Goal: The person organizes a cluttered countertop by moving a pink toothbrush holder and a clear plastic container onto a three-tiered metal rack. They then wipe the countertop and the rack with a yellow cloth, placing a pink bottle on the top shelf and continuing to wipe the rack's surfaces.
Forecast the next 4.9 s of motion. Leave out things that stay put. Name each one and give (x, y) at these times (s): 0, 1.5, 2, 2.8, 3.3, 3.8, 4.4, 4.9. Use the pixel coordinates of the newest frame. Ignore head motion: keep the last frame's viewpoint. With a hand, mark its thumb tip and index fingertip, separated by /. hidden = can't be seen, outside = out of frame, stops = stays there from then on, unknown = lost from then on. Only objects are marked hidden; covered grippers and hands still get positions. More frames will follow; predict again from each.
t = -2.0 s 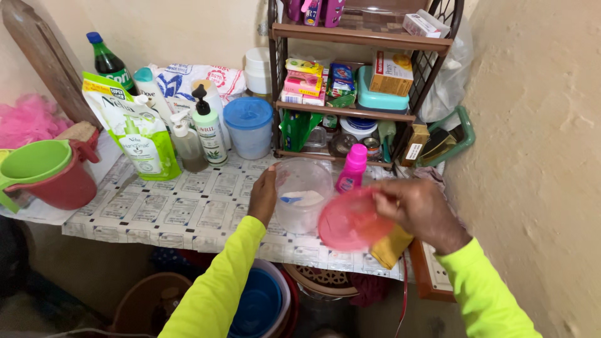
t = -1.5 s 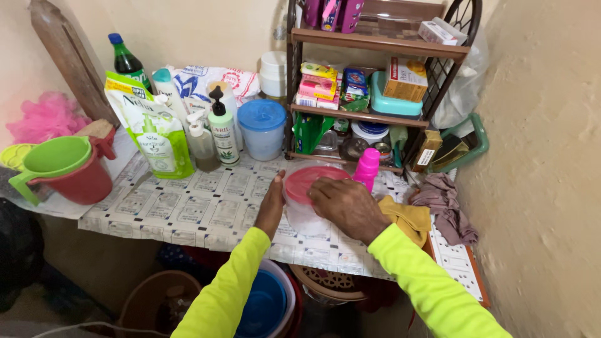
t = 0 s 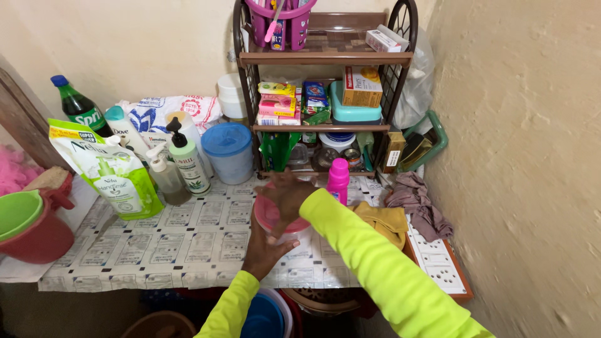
clear plastic container with white powder: (280, 223) (281, 222) (294, 239) outside (354, 7) (352, 16) (363, 6) (357, 9)
round pink lid: (279, 209) (290, 204) (293, 221) outside outside outside outside outside
left hand: (299, 244)/(264, 200) (289, 245)/(260, 191) (317, 262)/(275, 198) (394, 13)/outside (373, 18)/outside (354, 53)/(309, 1) (350, 50)/(335, 49) (341, 55)/(333, 19)
right hand: (274, 237)/(262, 186) (294, 247)/(279, 166) (302, 268)/(278, 191) (383, 23)/outside (361, 58)/(388, 9) (365, 53)/(368, 56) (366, 53)/(363, 45) (366, 62)/(372, 33)

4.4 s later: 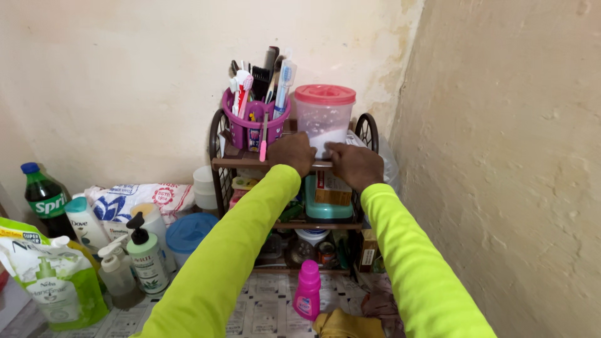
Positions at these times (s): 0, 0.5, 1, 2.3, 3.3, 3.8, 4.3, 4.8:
clear plastic container with white powder: (324, 122) (321, 121) (320, 120) (318, 134) stops
pink Vanish bottle: (307, 290) (307, 290) (307, 290) (307, 290) (287, 312) (283, 323) (296, 325) (293, 318)
yellow cloth: (347, 326) (347, 326) (347, 326) (347, 326) outside (301, 306) (329, 306) (314, 324)
left hand: (317, 151)/(303, 149) (309, 154)/(301, 123) (317, 149)/(302, 126) (296, 306)/(287, 262) (296, 304)/(286, 281) (290, 319)/(289, 292) (304, 322)/(297, 292) (307, 315)/(293, 284)
right hand: (330, 155)/(329, 147) (332, 162)/(337, 135) (327, 152)/(338, 131) (313, 284)/(308, 262) outside/(333, 318) (299, 296)/(305, 280) (334, 292)/(332, 291) (313, 320)/(331, 280)

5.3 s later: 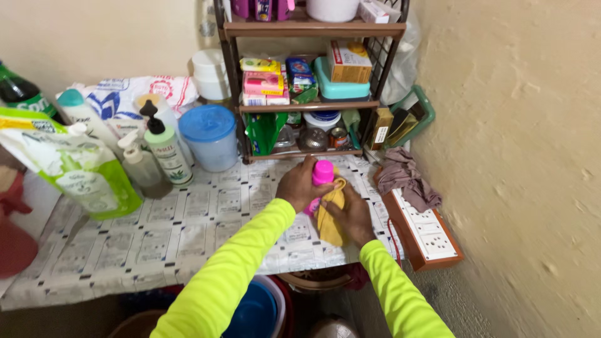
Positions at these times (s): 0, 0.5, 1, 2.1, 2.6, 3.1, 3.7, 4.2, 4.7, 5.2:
pink Vanish bottle: (319, 185) (305, 196) (316, 187) (313, 177) (326, 173) (333, 172) (323, 170) (325, 172) (318, 158) (318, 164)
yellow cloth: (332, 213) (330, 217) (336, 203) (356, 221) (346, 240) (343, 235) (361, 220) (373, 176) (342, 187) (345, 223)
left hand: (337, 187)/(317, 164) (313, 198)/(310, 192) (313, 180)/(320, 184) (301, 169)/(315, 167) (311, 162)/(331, 162) (316, 164)/(342, 161) (303, 159)/(335, 157) (306, 159)/(339, 161) (299, 159)/(328, 159) (293, 153)/(330, 153)
right hand: (322, 203)/(333, 176) (328, 206)/(338, 181) (334, 206)/(335, 176) (363, 228)/(356, 208) (336, 217)/(332, 202) (331, 246)/(340, 212) (368, 216)/(370, 206) (390, 187)/(392, 168) (342, 231)/(320, 221) (355, 221)/(356, 194)

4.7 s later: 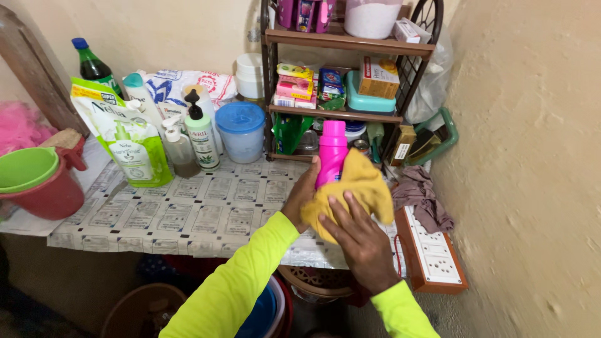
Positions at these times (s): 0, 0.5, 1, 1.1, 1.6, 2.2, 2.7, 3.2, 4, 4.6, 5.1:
pink Vanish bottle: (332, 160) (330, 163) (336, 163) (338, 164) (387, 89) outside (357, 5) (353, 4) outside (349, 11) (349, 11)
yellow cloth: (353, 194) (353, 232) (353, 237) stops
left hand: (314, 157)/(342, 162) (308, 149)/(343, 155) (315, 148)/(349, 155) (317, 147)/(352, 155) (362, 106)/(370, 95) (351, 28)/(351, 7) (342, 41)/(337, 33) (337, 42)/(328, 27) (341, 43)/(323, 4) (350, 62)/(327, 14) (341, 217)/(336, 197)
right hand: (344, 230)/(324, 215) (359, 224)/(363, 199) (352, 207)/(357, 192) (349, 204)/(357, 187) (373, 138)/(386, 116) (361, 33)/(376, 11) (353, 39)/(365, 28) (354, 40)/(362, 23) (354, 40)/(368, 22) (375, 115)/(388, 72) (359, 232)/(363, 217)

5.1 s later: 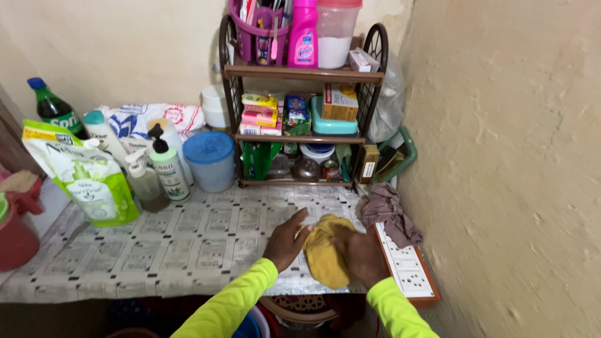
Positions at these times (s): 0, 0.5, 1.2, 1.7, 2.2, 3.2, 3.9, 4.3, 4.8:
yellow cloth: (329, 250) (326, 247) (326, 221) (311, 203) (305, 166) (289, 230) (293, 229) (266, 226) (267, 227)
left hand: (311, 228)/(306, 208) (316, 252)/(307, 228) (296, 201)/(304, 193) (269, 153)/(270, 148) (239, 114)/(243, 109) (262, 223)/(267, 214) (288, 231)/(288, 212) (236, 188)/(232, 177) (261, 219)/(258, 203)
right hand: (330, 241)/(333, 226) (342, 230)/(343, 224) (332, 174)/(337, 167) (350, 148)/(347, 136) (373, 108)/(358, 98) (322, 219)/(332, 211) (324, 234)/(339, 226) (263, 211)/(267, 202) (271, 222)/(279, 224)

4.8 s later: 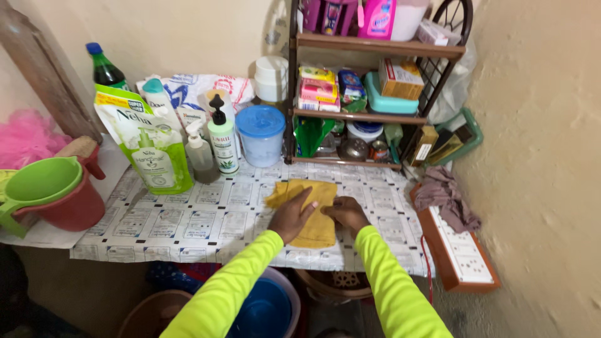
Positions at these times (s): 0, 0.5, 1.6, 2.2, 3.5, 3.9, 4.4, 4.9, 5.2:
yellow cloth: (307, 212) (334, 198) (249, 90) (293, 21) (277, 42) (273, 65) (278, 115) (285, 116) (267, 30)
left hand: (315, 204)/(309, 188) (311, 189)/(336, 185) (245, 77)/(244, 72) outside (281, 15)/outside (269, 41)/(266, 28) (275, 96)/(272, 93) (283, 106)/(275, 96) (260, 16)/(257, 3)
right hand: (321, 208)/(327, 210) (351, 176)/(338, 168) (326, 68)/(320, 38) (314, 75)/(314, 39) (295, 82)/(301, 28) (293, 86)/(301, 31) (297, 87)/(300, 34) (302, 88)/(302, 34) (304, 90)/(304, 35)

